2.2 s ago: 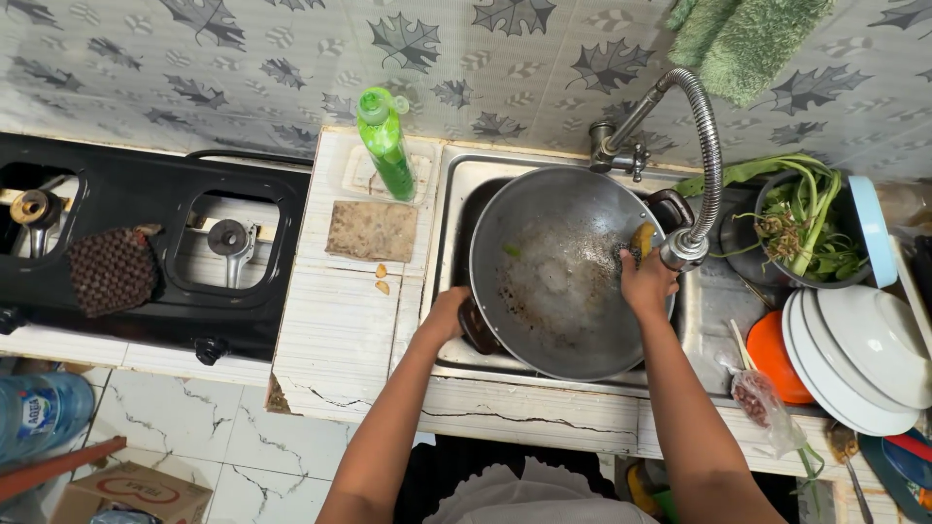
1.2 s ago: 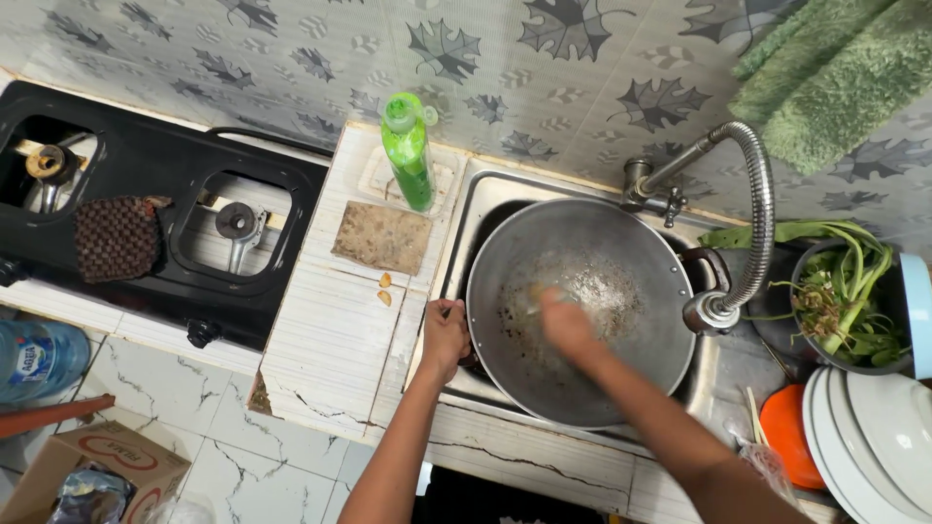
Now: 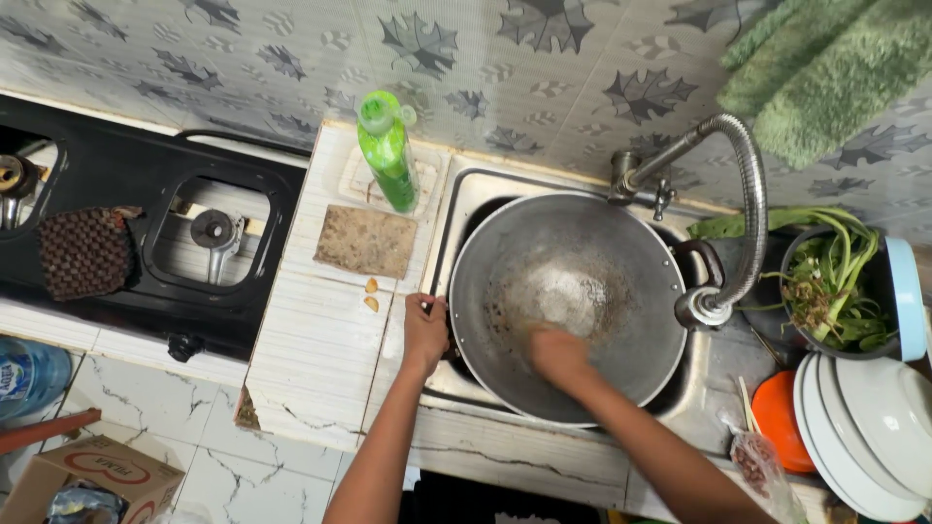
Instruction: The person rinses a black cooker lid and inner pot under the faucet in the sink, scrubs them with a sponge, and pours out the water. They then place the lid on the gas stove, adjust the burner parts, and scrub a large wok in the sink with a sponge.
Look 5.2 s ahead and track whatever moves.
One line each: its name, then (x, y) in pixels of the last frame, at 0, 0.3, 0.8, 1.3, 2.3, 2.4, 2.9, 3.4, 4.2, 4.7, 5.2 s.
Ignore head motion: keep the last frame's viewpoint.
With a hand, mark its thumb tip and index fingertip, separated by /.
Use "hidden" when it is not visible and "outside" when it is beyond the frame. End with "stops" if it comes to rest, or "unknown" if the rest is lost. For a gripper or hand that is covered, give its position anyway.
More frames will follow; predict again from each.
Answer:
large gray metal wok: (568, 309) (569, 308) (567, 302) (560, 306) (554, 300) (555, 303) (553, 308) (547, 306) stops
yellow-green sponge: (539, 335) (513, 265) (493, 269) (484, 305) (539, 314) (592, 245) (580, 219) (547, 198) (547, 286) (541, 287) (529, 294)
left hand: (442, 295)/(433, 299) (444, 288)/(436, 293) (441, 288)/(434, 291) (435, 286)/(431, 287) (431, 284)/(429, 283) (430, 287)/(428, 287) (429, 287)/(426, 288) (418, 281)/(418, 287) (412, 281)/(414, 290) stops
right hand: (534, 333)/(526, 321) (518, 276)/(522, 271) (502, 278)/(505, 273) (492, 313)/(496, 309) (534, 325)/(535, 316) (566, 255)/(569, 247) (566, 232)/(576, 217) (538, 212)/(543, 190) (536, 294)/(534, 286) (535, 292)/(535, 282) (526, 302)/(523, 295)

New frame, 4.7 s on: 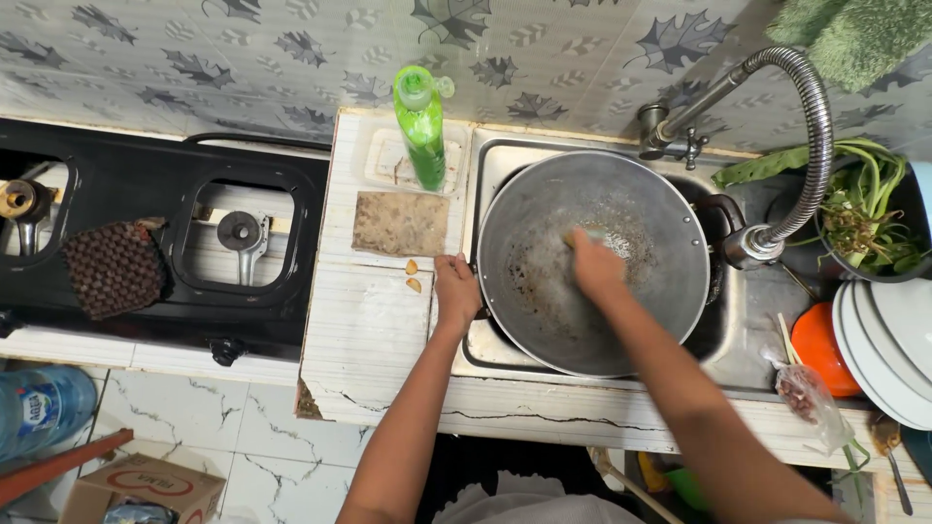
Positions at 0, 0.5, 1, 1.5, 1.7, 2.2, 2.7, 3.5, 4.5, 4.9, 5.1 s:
large gray metal wok: (593, 263) (594, 261) (592, 257) (599, 252) (597, 253) (605, 248) (606, 252) (604, 256) (601, 250) (605, 251) (607, 255)
yellow-green sponge: (581, 240) (571, 249) (603, 247) (575, 257) (583, 304) (642, 248) (639, 199) (665, 216) (615, 258) (558, 325) (608, 244)
left hand: (461, 253)/(459, 263) (460, 253)/(456, 263) (459, 255)/(456, 264) (469, 245)/(466, 254) (470, 245)/(466, 253) (478, 244)/(471, 251) (481, 246)/(473, 252) (483, 249)/(472, 255) (479, 246)/(468, 250) (482, 245)/(471, 250) (486, 248)/(475, 250)
right hand: (577, 246)/(574, 237) (569, 257)/(564, 252) (595, 255)/(596, 255) (581, 267)/(581, 265) (591, 305)/(589, 294) (628, 252)/(625, 251) (615, 213)/(616, 213) (651, 225)/(650, 209) (602, 275)/(592, 267) (567, 320)/(558, 309) (602, 257)/(596, 254)

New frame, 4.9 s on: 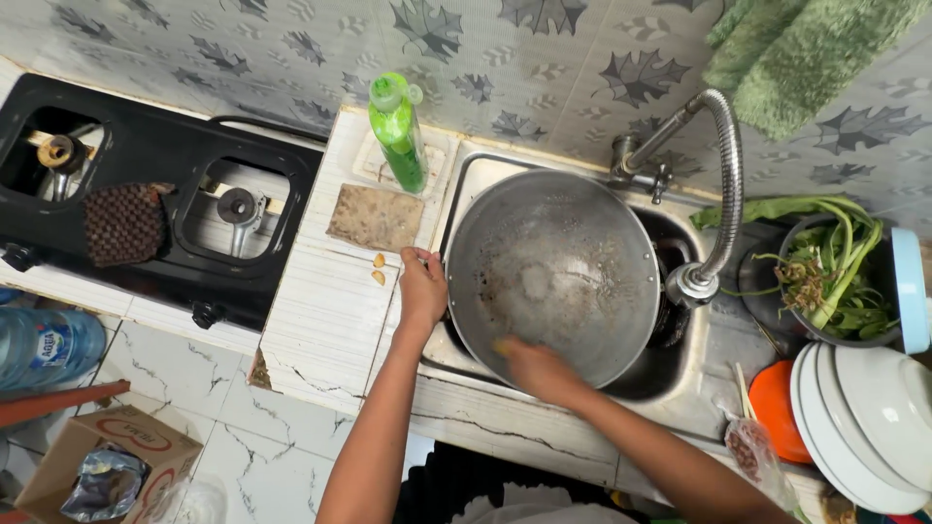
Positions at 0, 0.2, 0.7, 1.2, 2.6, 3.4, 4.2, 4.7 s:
yellow-green sponge: (505, 348) (572, 278) (651, 266) (605, 226) (497, 283) (504, 259) (614, 212) (558, 175)
right hand: (515, 345)/(509, 332) (563, 290)/(559, 287) (630, 299)/(627, 280) (602, 246)/(602, 239) (521, 286)/(514, 279) (518, 274)/(514, 268) (596, 227)/(597, 221) (553, 195)/(549, 180)

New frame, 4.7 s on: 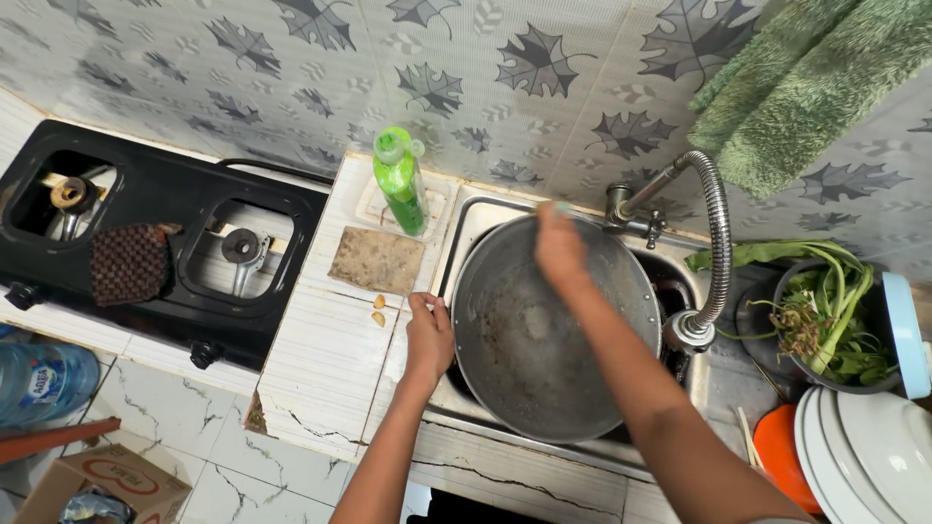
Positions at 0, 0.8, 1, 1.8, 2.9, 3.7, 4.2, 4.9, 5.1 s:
large gray metal wok: (556, 327) (551, 325) (550, 323) (548, 327) (548, 314) (544, 316) (544, 317) (538, 321) (540, 326)
yellow-green sponge: (553, 211) (515, 292) (465, 323) (461, 302) (512, 421) (651, 270) (638, 257) (621, 241) (555, 209)
left hand: (440, 298)/(433, 301) (423, 289)/(425, 295) (422, 288)/(425, 294) (406, 287)/(437, 303) (436, 296)/(428, 297) (433, 284)/(422, 283) (429, 279)/(418, 280) (422, 286)/(412, 286) (422, 290)/(412, 290)
right hand: (549, 231)/(545, 216) (504, 301)/(501, 293) (478, 328)/(479, 320) (462, 315)/(467, 309) (519, 427)/(521, 426) (652, 284)/(649, 263) (679, 290)/(696, 286) (624, 258)/(628, 246) (566, 225)/(563, 210)

